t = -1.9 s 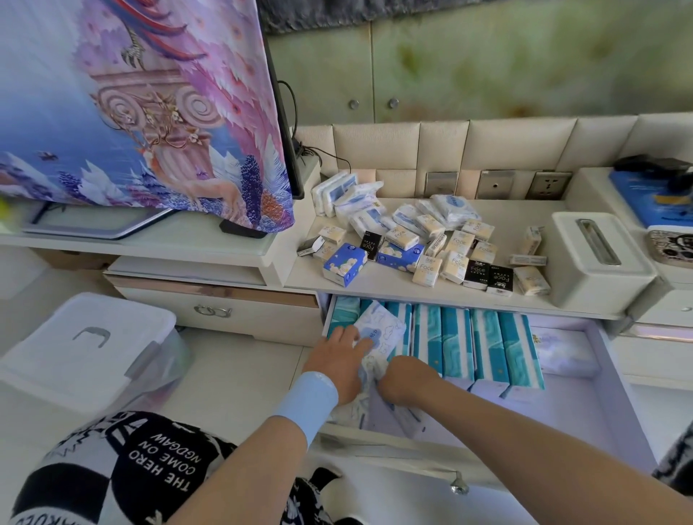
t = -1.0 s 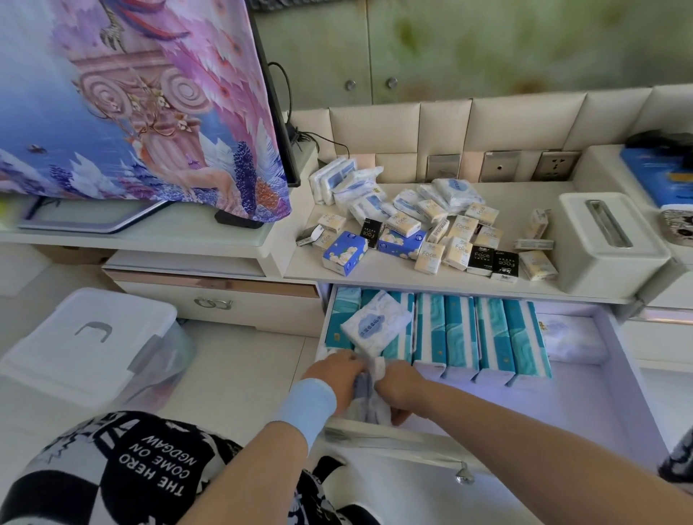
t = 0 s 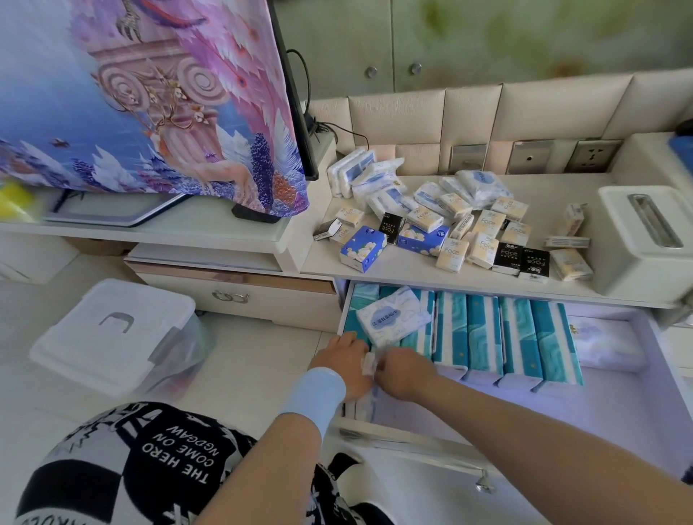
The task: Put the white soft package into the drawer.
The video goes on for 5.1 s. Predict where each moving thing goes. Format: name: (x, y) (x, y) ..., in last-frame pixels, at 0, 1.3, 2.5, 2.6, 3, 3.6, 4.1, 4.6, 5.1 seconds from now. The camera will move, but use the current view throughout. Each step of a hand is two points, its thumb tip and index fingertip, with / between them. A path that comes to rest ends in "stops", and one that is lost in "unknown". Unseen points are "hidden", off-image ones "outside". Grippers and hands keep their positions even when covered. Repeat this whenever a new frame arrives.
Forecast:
white soft tissue pack with blue logo: (392, 317) (431, 399) (378, 379) stops
white soft tissue pack with blue logo: (345, 168) (345, 168) (345, 168) (345, 168) (345, 168) (350, 156) (356, 164) (399, 110) (431, 225)
white soft tissue pack with blue logo: (356, 172) (356, 172) (356, 172) (356, 172) (356, 172) (360, 161) (363, 168) (402, 114) (444, 233)
white soft tissue pack with blue logo: (376, 175) (376, 175) (376, 175) (376, 175) (376, 175) (374, 171) (371, 174) (415, 131) (479, 269)
thick white soft package: hidden hidden hidden hidden hidden hidden hidden (420, 170) (459, 313)
left hand: (367, 374)/(365, 348) (393, 367)/(393, 362) (372, 292)/(373, 279) (373, 256)/(374, 247) (365, 191)/(355, 183) (354, 172)/(341, 156) (349, 186)/(344, 177) (376, 143)/(377, 123) (417, 233)/(415, 218)
right hand: (376, 370)/(381, 377) (433, 395)/(439, 398) (399, 304)/(400, 315) (405, 259)/(404, 271) (399, 184)/(397, 178) (375, 175)/(402, 168) (364, 186)/(378, 183) (412, 144)/(427, 128) (478, 281)/(479, 274)

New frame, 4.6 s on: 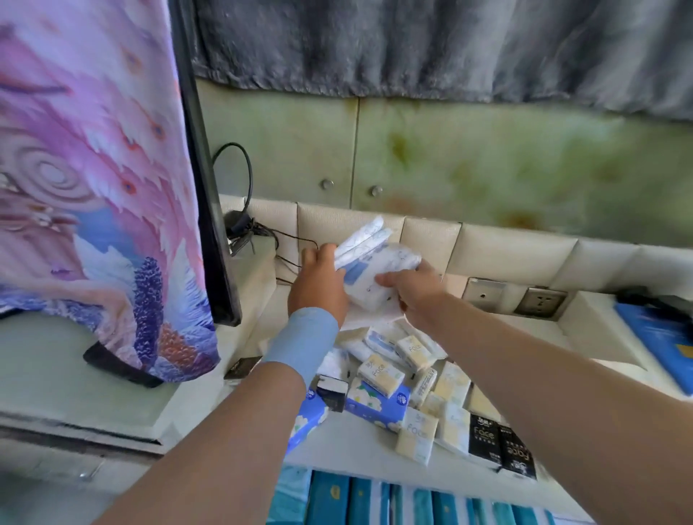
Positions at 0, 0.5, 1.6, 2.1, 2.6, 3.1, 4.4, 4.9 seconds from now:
white soft tissue pack with blue logo: (357, 236) (409, 418) outside stops
white soft tissue pack with blue logo: (364, 249) (426, 454) outside stops
white soft tissue pack with blue logo: (379, 273) (472, 514) outside outside outside outside outside outside
thick white soft package: (379, 312) outside outside outside outside outside outside outside
left hand: (328, 276)/(332, 251) (384, 443)/(379, 407) outside outside outside/(511, 515) outside outside outside
right hand: (372, 281)/(389, 263) outside/(464, 496) outside outside outside outside outside outside

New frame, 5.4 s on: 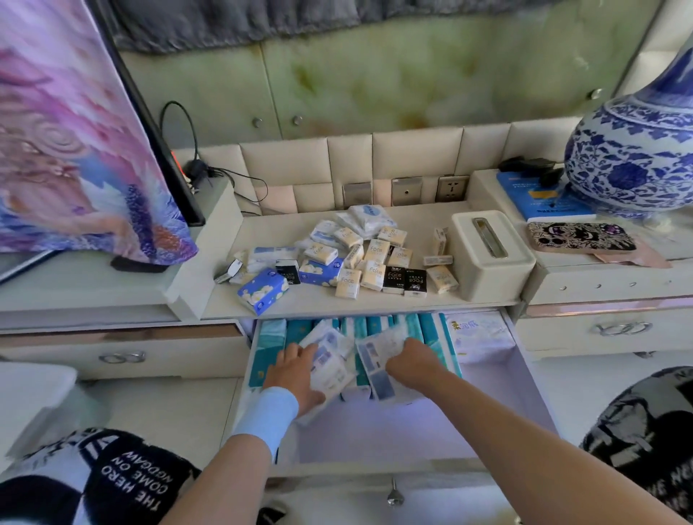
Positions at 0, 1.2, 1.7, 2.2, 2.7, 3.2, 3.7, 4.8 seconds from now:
white soft tissue pack with blue logo: (328, 341) (328, 341) (328, 341) (328, 341) (312, 346) (315, 351) (311, 359) (320, 424)
white soft tissue pack with blue logo: (328, 376) (299, 379) (342, 427) (303, 440) (296, 429) stops
white soft tissue pack with blue logo: (386, 365) (299, 378) (347, 425) (309, 437) (304, 427) (314, 426) stops
left hand: (324, 395)/(318, 345) (289, 381)/(297, 374) (307, 431)/(313, 400) (311, 404)/(315, 384) (295, 373)/(308, 367) (304, 358)/(288, 337) (322, 345)/(316, 330) (315, 426)/(324, 389)
right hand: (394, 364)/(398, 356) (316, 376)/(305, 370) (354, 417)/(361, 416) (320, 430)/(317, 437) (320, 415)/(312, 427) (332, 366)/(338, 337) (332, 368)/(320, 335) (319, 429)/(321, 441)

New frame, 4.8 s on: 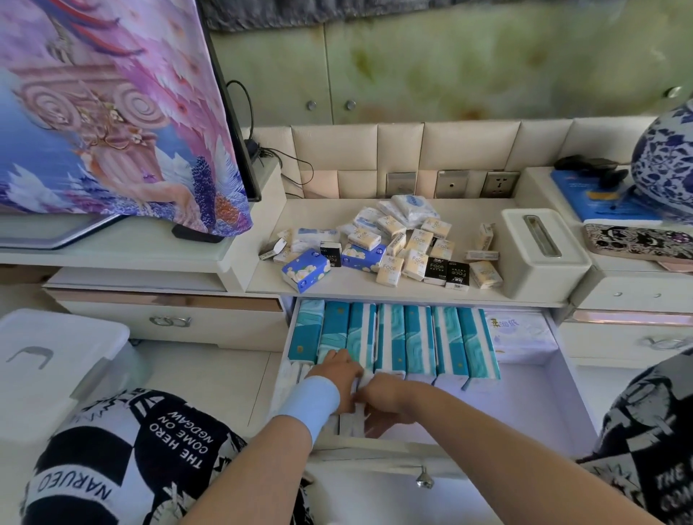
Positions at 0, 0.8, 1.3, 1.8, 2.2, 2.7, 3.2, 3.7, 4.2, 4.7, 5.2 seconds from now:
white soft tissue pack with blue logo: (315, 238) (315, 238) (315, 238) (322, 235) (321, 236) (327, 201) (338, 184) (356, 265) (369, 343) (396, 397) (392, 410)
white soft tissue pack with blue logo: (415, 208) (415, 208) (415, 208) (415, 208) (411, 204) (415, 205) (392, 164) (393, 305) (405, 314) (419, 324) (419, 324)
white soft tissue pack with blue logo: (393, 212) (393, 212) (393, 212) (393, 212) (393, 212) (399, 205) (385, 170) (401, 315) (416, 326) (437, 343) (437, 343)
left hand: (352, 402)/(361, 370) (351, 397)/(355, 356) (330, 262)/(334, 248) (316, 245)/(318, 221) (317, 244)/(316, 229) (327, 209)/(314, 211) (342, 185)/(334, 188) (359, 270)/(354, 263) (365, 324)/(358, 334) (374, 342)/(372, 355) (381, 391)/(374, 368)
right hand: (356, 405)/(357, 417) (369, 395)/(366, 392) (378, 255)/(369, 253) (371, 237)/(363, 227) (389, 212)/(386, 208) (386, 220)/(399, 221) (403, 182)/(395, 171) (421, 323)/(407, 313) (404, 353)/(380, 302) (407, 398)/(398, 394) (392, 397)/(378, 394)

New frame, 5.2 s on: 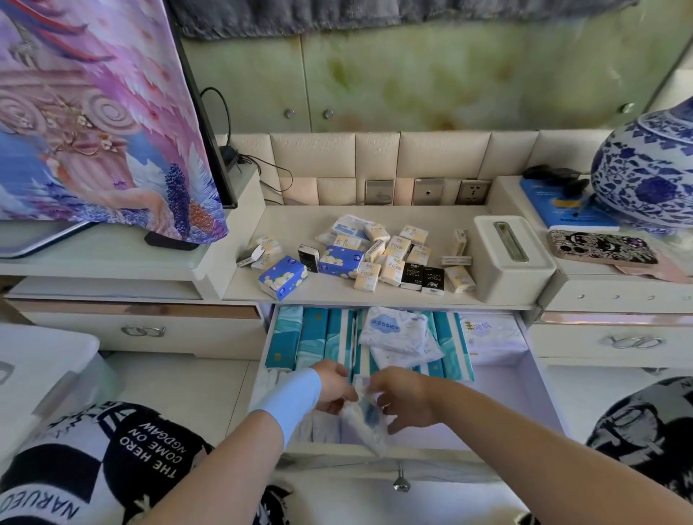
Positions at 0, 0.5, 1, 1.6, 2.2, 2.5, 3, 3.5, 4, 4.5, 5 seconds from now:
white soft tissue pack with blue logo: (366, 415) (359, 397) (345, 426) (348, 415) (348, 415) hidden hidden hidden hidden hidden hidden
white soft tissue pack with blue logo: (394, 329) (394, 329) (391, 328) (369, 335) (402, 408) (376, 413) (356, 426) (353, 419) stops
white soft tissue pack with blue logo: (407, 351) (407, 351) (407, 351) (407, 351) (407, 351) (407, 351) (399, 337) (399, 370) (390, 394) (404, 357) (392, 410)
left hand: (357, 396)/(351, 373) (368, 374)/(356, 357) (357, 413)/(356, 387) (364, 345)/(347, 318) (364, 392)/(379, 383) (345, 402)/(358, 377) (352, 392)/(360, 375) (375, 343)/(373, 321) (384, 401)/(385, 373) (400, 381)/(394, 362) (357, 407)/(368, 371)
right hand: (367, 401)/(355, 399) (368, 379)/(348, 369) (409, 364)/(397, 323) (399, 334)/(389, 330) (395, 392)/(405, 389) (381, 414)/(381, 419) (381, 365)/(374, 350) (406, 334)/(397, 341) (396, 409)/(394, 399) (401, 327)/(390, 369) (389, 413)/(398, 410)

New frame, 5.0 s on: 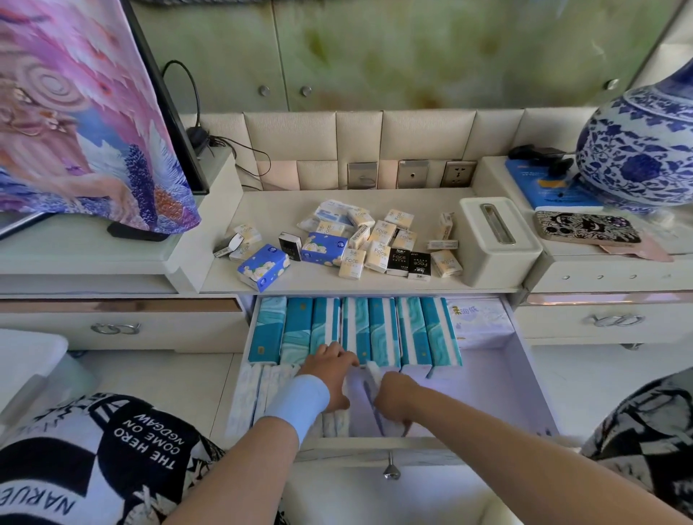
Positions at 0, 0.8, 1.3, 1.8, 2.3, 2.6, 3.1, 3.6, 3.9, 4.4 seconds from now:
white soft tissue pack with blue logo: (381, 398) (352, 407) stops
white soft tissue pack with blue logo: (336, 211) (336, 211) (336, 211) (321, 212) (308, 190) (316, 151) (358, 217) (381, 310) (386, 316) (382, 324)
white soft tissue pack with blue logo: (312, 223) (312, 223) (314, 222) (317, 221) (319, 221) (315, 183) (353, 258) (351, 342) (326, 341) (340, 359)
left hand: (346, 398)/(355, 361) (354, 361)/(351, 339) (315, 224)/(314, 213) (299, 223)/(291, 211) (301, 210)/(282, 201) (312, 169)/(299, 175) (353, 226)/(361, 233) (346, 310)/(356, 314) (328, 316)/(319, 321) (318, 324)/(303, 322)
right hand: (378, 403)/(387, 399) (361, 364)/(369, 367) (357, 223)/(346, 223) (328, 220)/(337, 213) (306, 211)/(320, 201) (321, 165)/(326, 163) (379, 251)/(359, 226) (378, 340)/(380, 304) (403, 345)/(387, 294) (364, 345)/(388, 314)

